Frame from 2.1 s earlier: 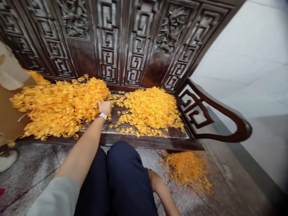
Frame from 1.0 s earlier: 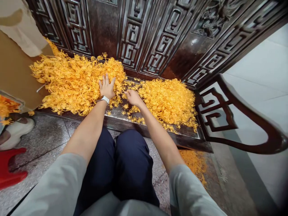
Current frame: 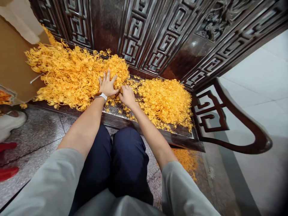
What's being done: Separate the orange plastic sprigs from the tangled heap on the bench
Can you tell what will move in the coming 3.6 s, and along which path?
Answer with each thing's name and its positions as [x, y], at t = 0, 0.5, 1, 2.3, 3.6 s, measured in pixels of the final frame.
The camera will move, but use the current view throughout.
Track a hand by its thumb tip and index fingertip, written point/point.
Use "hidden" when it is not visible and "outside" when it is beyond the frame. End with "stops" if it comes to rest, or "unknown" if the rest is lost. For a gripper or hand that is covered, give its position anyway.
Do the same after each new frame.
orange plastic sprig: hidden hidden [125, 97] [215, 151] [203, 118]
left hand: [121, 89]/[117, 76] [116, 81]/[117, 77] [114, 79]/[115, 78] [111, 79]/[112, 76] [157, 112]/[153, 111]
right hand: [121, 94]/[120, 89] [123, 92]/[123, 93] [124, 99]/[125, 105] [247, 149]/[246, 160] [204, 107]/[203, 115]

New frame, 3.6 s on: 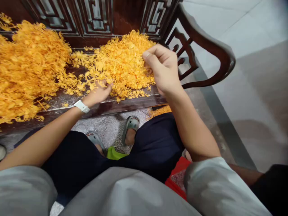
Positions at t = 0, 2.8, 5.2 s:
orange plastic sprig: [148, 67] [147, 98] [90, 49]
left hand: [116, 85]/[114, 85] [154, 87]/[147, 84] unknown
right hand: [142, 51]/[145, 63] [217, 73]/[208, 71] [115, 55]/[115, 59]

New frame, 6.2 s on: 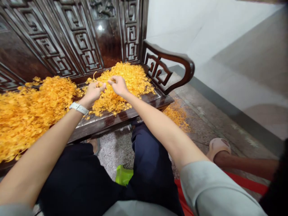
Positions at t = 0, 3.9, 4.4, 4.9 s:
orange plastic sprig: [97, 83] hidden [96, 78] [91, 80]
right hand: [108, 80]/[109, 84] [116, 53]/[115, 60] [103, 75]/[107, 83] [142, 103]/[145, 100]

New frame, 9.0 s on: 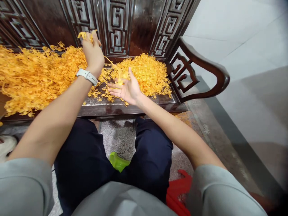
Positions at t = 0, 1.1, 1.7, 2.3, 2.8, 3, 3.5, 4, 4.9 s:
orange plastic sprig: hidden [103, 48] [95, 51] [123, 67] [119, 68] [109, 59] [96, 54] [128, 69] [126, 102]
right hand: [126, 63]/[113, 76] [129, 68]/[129, 73] [124, 77]/[120, 78] [126, 65]/[127, 68] [125, 75]/[128, 81] [118, 78]/[122, 86] [143, 58]/[142, 60] [129, 61]/[132, 69] [135, 62]/[137, 70]

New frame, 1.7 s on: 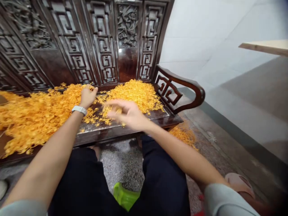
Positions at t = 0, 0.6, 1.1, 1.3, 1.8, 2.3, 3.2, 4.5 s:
orange plastic sprig: [90, 88] [114, 98] [111, 98] [102, 93] [91, 90] [117, 99] [120, 127] [98, 75]
left hand: [96, 89]/[93, 91] [119, 104]/[120, 91] [110, 92]/[108, 97] [103, 85]/[103, 92] [88, 82]/[88, 91] [118, 94]/[114, 99] [126, 108]/[120, 113] [94, 77]/[97, 83]
right hand: [110, 111]/[108, 111] [115, 97]/[116, 98] [116, 104]/[118, 109] [109, 108]/[113, 114] [127, 90]/[127, 91] [117, 93]/[120, 99] [121, 95]/[125, 99] [110, 99]/[112, 96]

